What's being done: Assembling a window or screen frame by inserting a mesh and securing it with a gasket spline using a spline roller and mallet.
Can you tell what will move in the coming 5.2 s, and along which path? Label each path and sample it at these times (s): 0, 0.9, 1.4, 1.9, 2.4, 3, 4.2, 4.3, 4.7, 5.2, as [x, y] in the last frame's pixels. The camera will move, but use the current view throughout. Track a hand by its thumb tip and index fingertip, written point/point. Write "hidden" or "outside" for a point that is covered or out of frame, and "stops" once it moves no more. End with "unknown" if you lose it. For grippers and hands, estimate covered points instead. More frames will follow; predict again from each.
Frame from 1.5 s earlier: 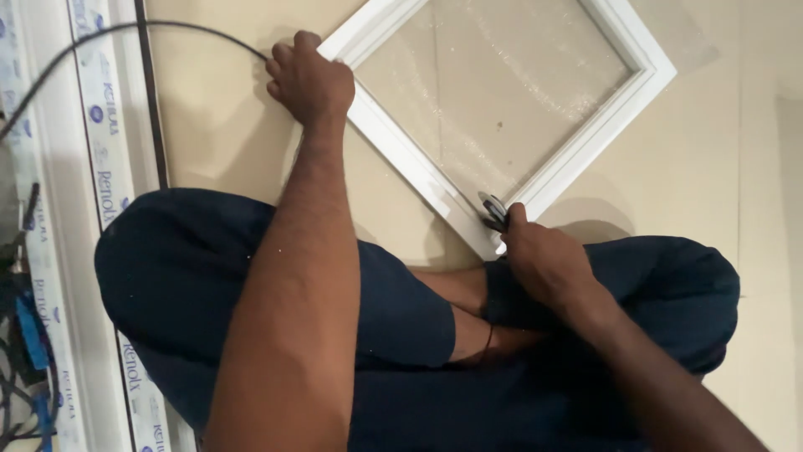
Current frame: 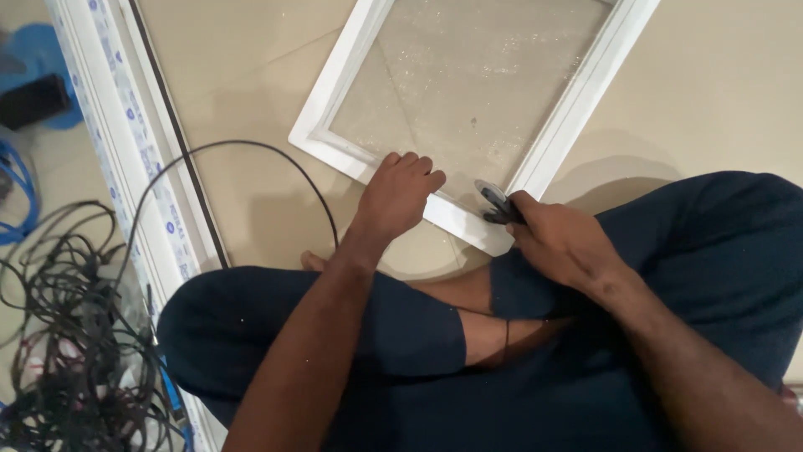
two-wheeled spline roller: [509, 210] [474, 200] [463, 185] [434, 160] [405, 139] [386, 125] [460, 154] [487, 171] [553, 216] [555, 217]
left hand: [418, 190]/[434, 188] [403, 178]/[412, 169] [329, 129]/[312, 121] [320, 129]/[317, 112] [328, 121]/[313, 115] [314, 119]/[315, 117] [334, 119]/[307, 118] [337, 119]/[308, 117] [334, 120]/[320, 127] [330, 115]/[319, 122]
right hand: [511, 229]/[518, 210] [473, 220]/[477, 206] [436, 205]/[443, 193] [396, 180]/[405, 168] [367, 159]/[374, 147] [351, 144]/[358, 130] [424, 173]/[434, 160] [448, 188]/[459, 174] [518, 236]/[523, 211] [521, 232]/[534, 212]

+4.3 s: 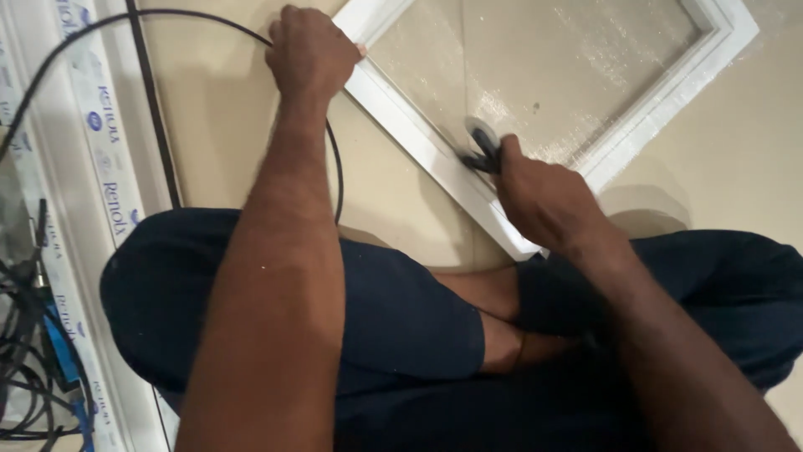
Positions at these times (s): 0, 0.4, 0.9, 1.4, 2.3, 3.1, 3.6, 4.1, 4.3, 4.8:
two-wheeled spline roller: [492, 157] [547, 218] [551, 219] [526, 199] [372, 58] [525, 206] [516, 199] [507, 261] [503, 286] [494, 348]
red-headed mallet with black grip: hidden hidden hidden hidden hidden [767, 416] hidden hidden hidden outside
left hand: [362, 46]/[323, 29] [360, 45]/[337, 48] [359, 37]/[341, 42] [359, 44]/[335, 34] [338, 39]/[326, 30] [360, 53]/[350, 46] [424, 121]/[377, 38] [404, 82]/[406, 54] [434, 130]/[386, 64] [402, 108]/[346, 39]
right hand: [498, 174]/[511, 161] [551, 241]/[562, 217] [555, 238]/[569, 220] [529, 219]/[544, 201] [387, 80]/[401, 64] [545, 228]/[544, 205] [525, 222]/[520, 196] [394, 82]/[394, 56] [539, 188]/[552, 168] outside

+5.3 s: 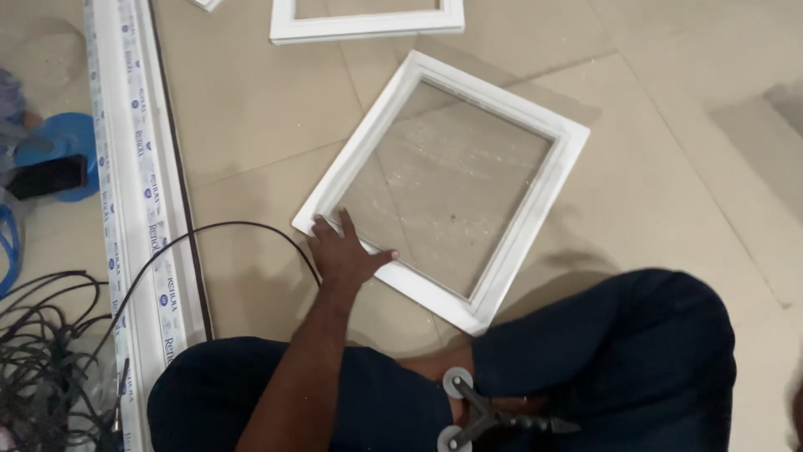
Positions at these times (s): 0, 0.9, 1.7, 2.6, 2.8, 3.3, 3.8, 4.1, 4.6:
red-headed mallet with black grip: [664, 367] [447, 167] [452, 162] stops
left hand: [396, 254]/[338, 208] [400, 253]/[339, 210] [399, 245]/[332, 201] [392, 249]/[331, 200] [390, 245]/[325, 195] [369, 236]/[305, 196] [366, 237]/[296, 211] [372, 239]/[301, 204] [331, 275]/[343, 269]
right hand: [714, 271]/[730, 246] [449, 164]/[459, 138] [463, 312]/[451, 274] [493, 286]/[453, 259] [472, 290]/[444, 272] [470, 317]/[447, 281] [471, 312]/[449, 280] [477, 313]/[455, 285] [481, 312]/[458, 282]

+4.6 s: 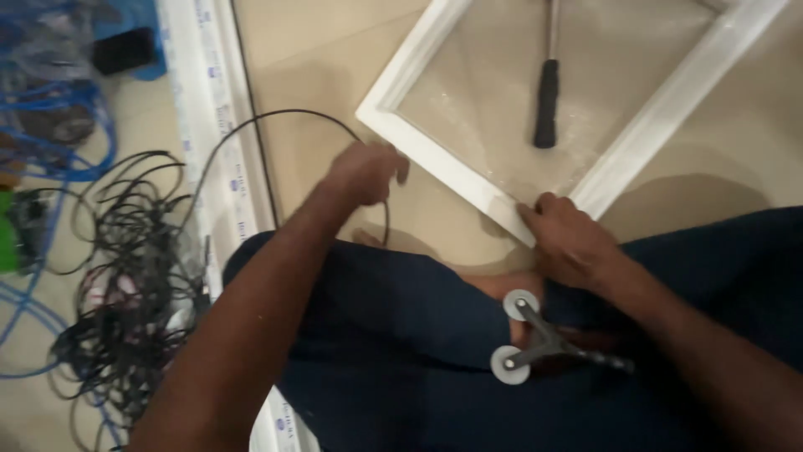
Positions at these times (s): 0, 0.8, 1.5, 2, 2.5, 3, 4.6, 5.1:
black rubber spline cord: [295, 110] [357, 164] [406, 133] [407, 138] [400, 131] [410, 129] [399, 146] [371, 143]
left hand: [380, 184]/[394, 179] [496, 153]/[509, 154] [495, 188]/[495, 191] [508, 196]/[502, 191] [524, 209]/[530, 200] [532, 213]/[539, 206] [522, 205]/[527, 203] [536, 201]/[548, 186]
right hand: [539, 247]/[519, 210] [530, 258]/[524, 224] [524, 286]/[524, 227] [531, 283]/[526, 231] [530, 280]/[524, 233] [576, 239]/[562, 215] unknown

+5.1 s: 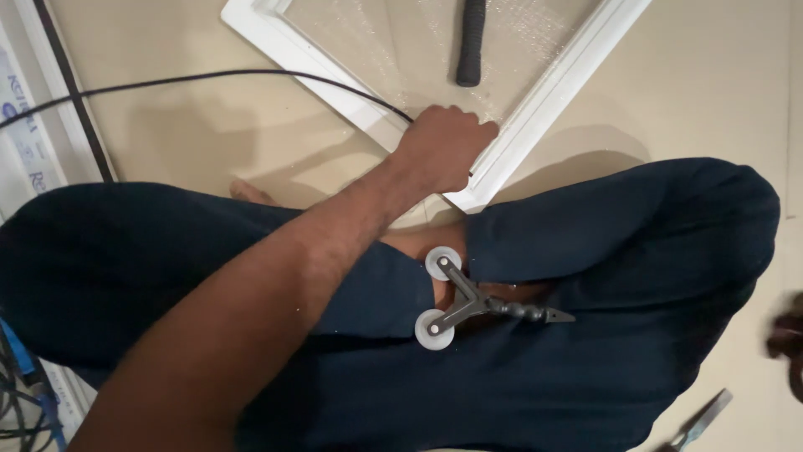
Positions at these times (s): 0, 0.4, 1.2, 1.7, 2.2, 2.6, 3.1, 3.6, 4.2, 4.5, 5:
black rubber spline cord: [263, 72] [254, 69] [312, 91] [313, 94] [319, 99] [320, 97] [333, 100] [333, 96] [287, 91] stops
blue-handled scissors: hidden [525, 231] [515, 198] [507, 196] [504, 196] [501, 191] [498, 184] [487, 177] [494, 174] [511, 183] [499, 182]
left hand: [457, 164]/[469, 148] [463, 153]/[474, 156] [457, 168]/[468, 164] [461, 166]/[465, 165] [459, 167]/[461, 166] [460, 167]/[460, 166] [458, 165]/[458, 160] [456, 167]/[465, 159] [455, 159]/[465, 158] [465, 153]/[471, 158] [464, 159]/[470, 163]

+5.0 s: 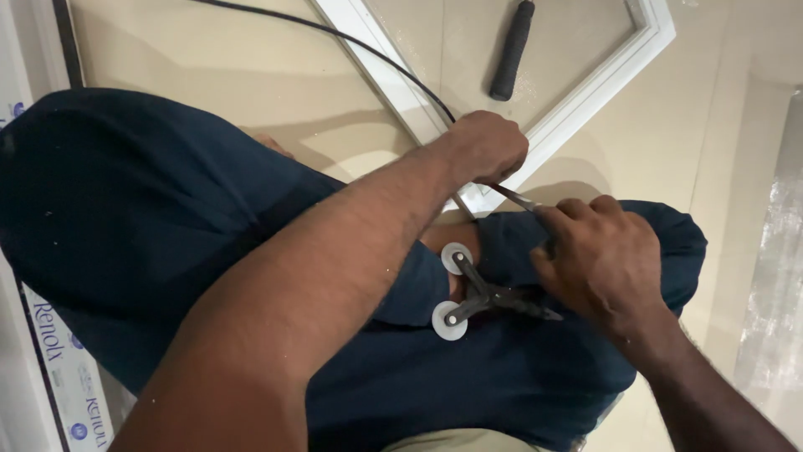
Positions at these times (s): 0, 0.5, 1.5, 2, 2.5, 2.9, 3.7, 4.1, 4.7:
two-wheeled spline roller: [486, 295] [486, 295] [486, 295] [486, 295] [486, 295] [480, 314] [525, 183] [479, 104] outside
black rubber spline cord: [326, 29] [330, 29] [328, 30] [282, 7] outside outside outside outside outside
blue-handled scissors: [537, 208] [532, 209] [528, 190] [703, 308] hidden hidden hidden hidden hidden
left hand: [486, 171]/[490, 176] [487, 169]/[490, 168] [475, 169]/[482, 165] [463, 142]/[460, 129] [486, 137]/[480, 122] outside outside outside outside
right hand: [539, 249]/[542, 210] [534, 249]/[535, 211] [552, 223]/[543, 198] [676, 327]/[694, 314] unknown

